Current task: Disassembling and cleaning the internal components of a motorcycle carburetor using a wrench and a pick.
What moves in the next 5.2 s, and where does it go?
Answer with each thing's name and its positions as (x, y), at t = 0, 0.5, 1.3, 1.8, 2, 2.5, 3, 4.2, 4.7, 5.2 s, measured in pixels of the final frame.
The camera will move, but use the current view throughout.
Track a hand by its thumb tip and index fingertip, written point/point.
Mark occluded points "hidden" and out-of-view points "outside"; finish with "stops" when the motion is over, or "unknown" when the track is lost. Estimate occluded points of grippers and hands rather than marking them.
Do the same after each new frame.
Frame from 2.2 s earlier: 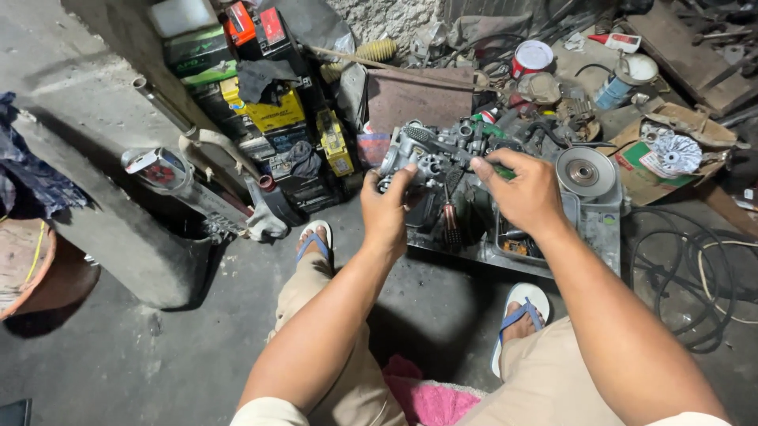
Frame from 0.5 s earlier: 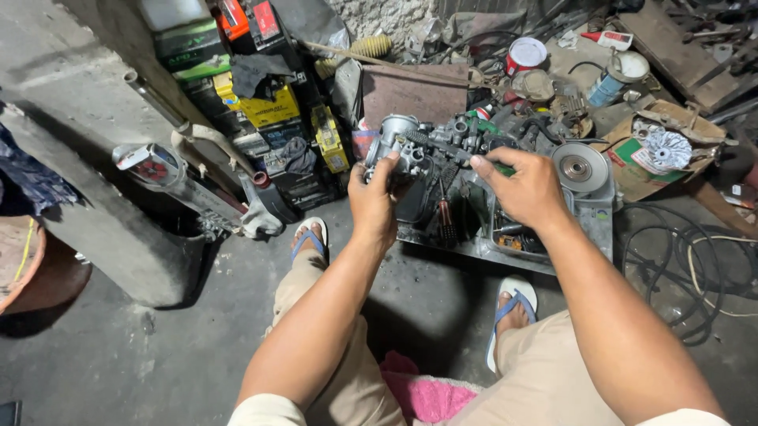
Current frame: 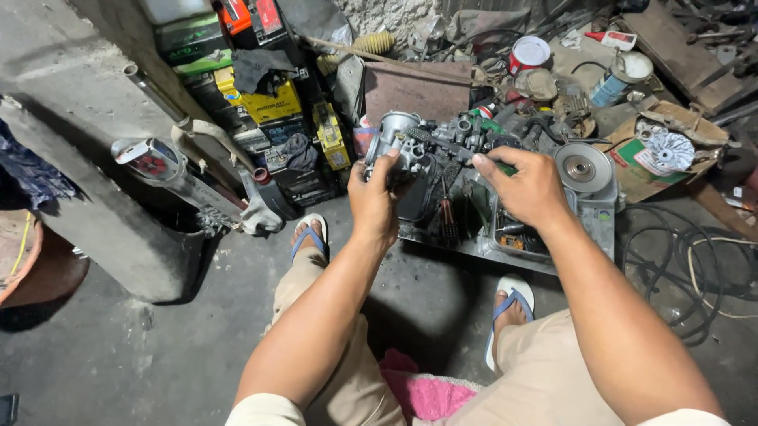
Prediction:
silver motorcycle carburetor: (398, 148) (398, 149) (401, 151) (403, 147) (406, 148) (402, 145) (395, 142) (399, 147) (383, 143) (387, 144)
left hand: (396, 147)/(382, 157) (398, 147)/(384, 159) (401, 150)/(387, 160) (407, 150)/(390, 158) (408, 154)/(391, 161) (407, 145)/(392, 153) (384, 138)/(377, 150) (380, 139)/(395, 149) (350, 139)/(388, 139) (354, 139)/(391, 138)

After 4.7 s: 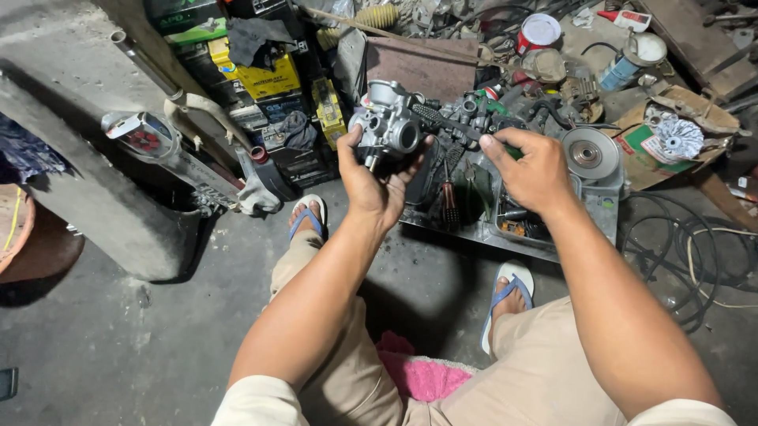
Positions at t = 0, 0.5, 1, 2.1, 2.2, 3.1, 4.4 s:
silver motorcycle carburetor: (386, 123) (391, 124) (390, 123) (393, 124) (386, 124) (393, 126) (411, 133)
left hand: (351, 118)/(392, 119) (356, 118)/(395, 118) (358, 118)/(398, 123) (359, 114)/(393, 126) (353, 113)/(390, 123) (377, 120)/(386, 129) (435, 156)/(398, 133)

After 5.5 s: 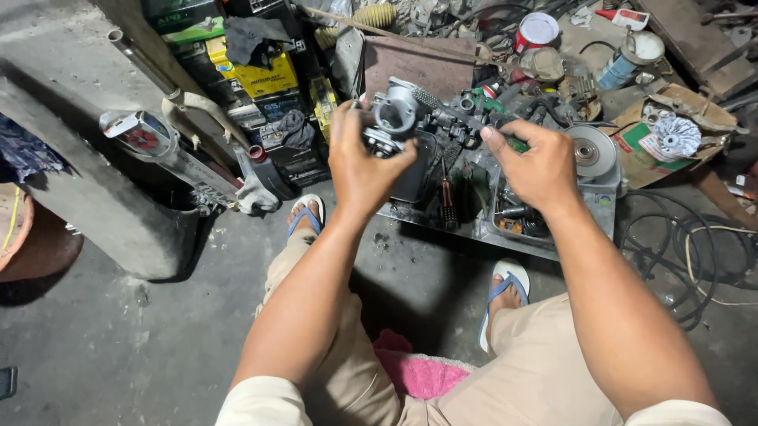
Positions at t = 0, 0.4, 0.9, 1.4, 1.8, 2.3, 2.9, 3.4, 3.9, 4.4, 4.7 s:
silver motorcycle carburetor: (392, 120) (383, 115) (404, 129) (426, 132) (414, 131) (396, 117) (377, 119) (388, 117) (395, 120) (403, 121) (403, 126)
left hand: (413, 144)/(376, 125) (397, 124)/(368, 128) (426, 153)/(388, 132) (429, 180)/(408, 135) (428, 158)/(394, 119) (389, 114)/(372, 126) (359, 105)/(375, 120) (379, 111)/(376, 132) (382, 113)/(384, 131) (417, 136)/(393, 140) (427, 147)/(385, 132)

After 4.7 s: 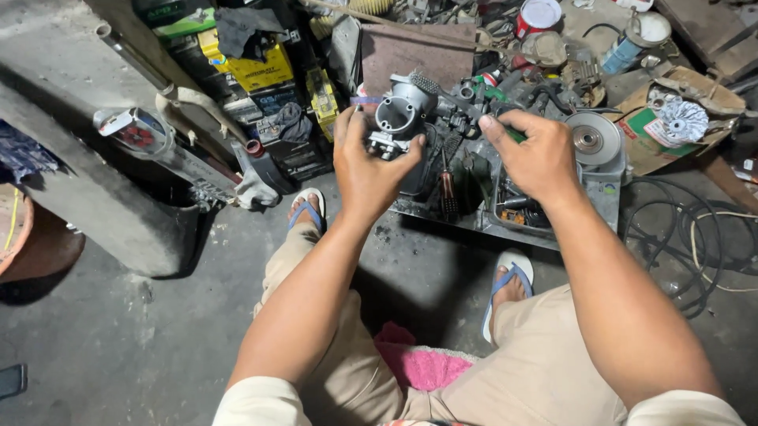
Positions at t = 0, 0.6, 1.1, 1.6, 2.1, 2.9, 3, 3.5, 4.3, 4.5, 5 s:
silver motorcycle carburetor: (398, 117) (398, 113) (387, 104) (377, 102) (384, 105) (384, 115) (386, 114) (379, 111) (377, 116) (386, 114) (378, 117)
green-handled wire brush: (468, 108) (465, 111) (462, 114) (465, 112) (465, 110) (458, 118) (458, 117) (467, 117) (457, 123) stops
left hand: (423, 139)/(380, 124) (420, 135)/(382, 123) (381, 106)/(367, 119) (360, 96)/(357, 118) (345, 87)/(378, 103) (341, 93)/(385, 112) (342, 91)/(382, 109) (332, 89)/(374, 104) (339, 97)/(368, 112) (356, 100)/(368, 111) (344, 104)/(367, 114)
right hand: (490, 123)/(493, 137) (491, 123)/(492, 141) (487, 125)/(487, 143) (493, 124)/(497, 139) (486, 118)/(490, 136) (478, 125)/(488, 139) (479, 126)/(487, 142) (489, 124)/(494, 144) (477, 130)/(487, 146) stops

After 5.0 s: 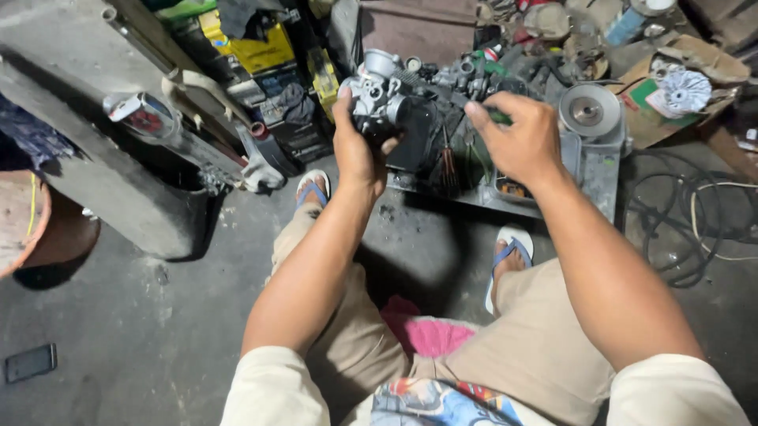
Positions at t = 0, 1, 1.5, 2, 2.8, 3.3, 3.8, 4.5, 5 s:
silver motorcycle carburetor: (377, 95) (383, 94) (393, 103) (409, 110) (416, 111) (426, 117) (432, 123) (428, 115) (424, 117)
green-handled wire brush: (454, 98) (460, 97) (461, 96) (461, 98) (470, 100) (469, 105) (466, 109) (484, 93) (470, 102)
left hand: (343, 81)/(366, 92) (377, 92)/(364, 95) (419, 120)/(380, 94) (422, 139)/(404, 91) (414, 153)/(417, 105) (422, 162)/(431, 115) (428, 165)/(441, 117) (424, 163)/(431, 107) (420, 160)/(428, 110)
right hand: (471, 108)/(484, 115) (478, 108)/(486, 120) (483, 104)/(486, 124) (489, 106)/(490, 125) (498, 107)/(507, 119) (498, 106)/(513, 120) (492, 116)/(503, 122) (499, 105)/(510, 107) (499, 108)/(506, 116)

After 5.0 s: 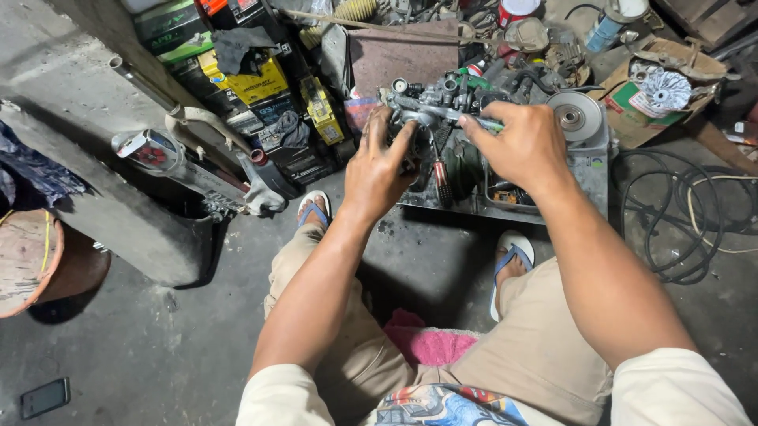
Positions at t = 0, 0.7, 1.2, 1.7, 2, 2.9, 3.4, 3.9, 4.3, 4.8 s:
green-handled wire brush: (450, 114) (442, 117) stops
right hand: (478, 117)/(486, 124) (463, 136)/(476, 133) (460, 137)/(474, 139) (458, 135)/(473, 137) (459, 141)/(478, 146) (462, 143)/(479, 144) (458, 144)/(478, 148) (463, 137)/(481, 146) (459, 139)/(476, 145) (458, 140)/(475, 141)

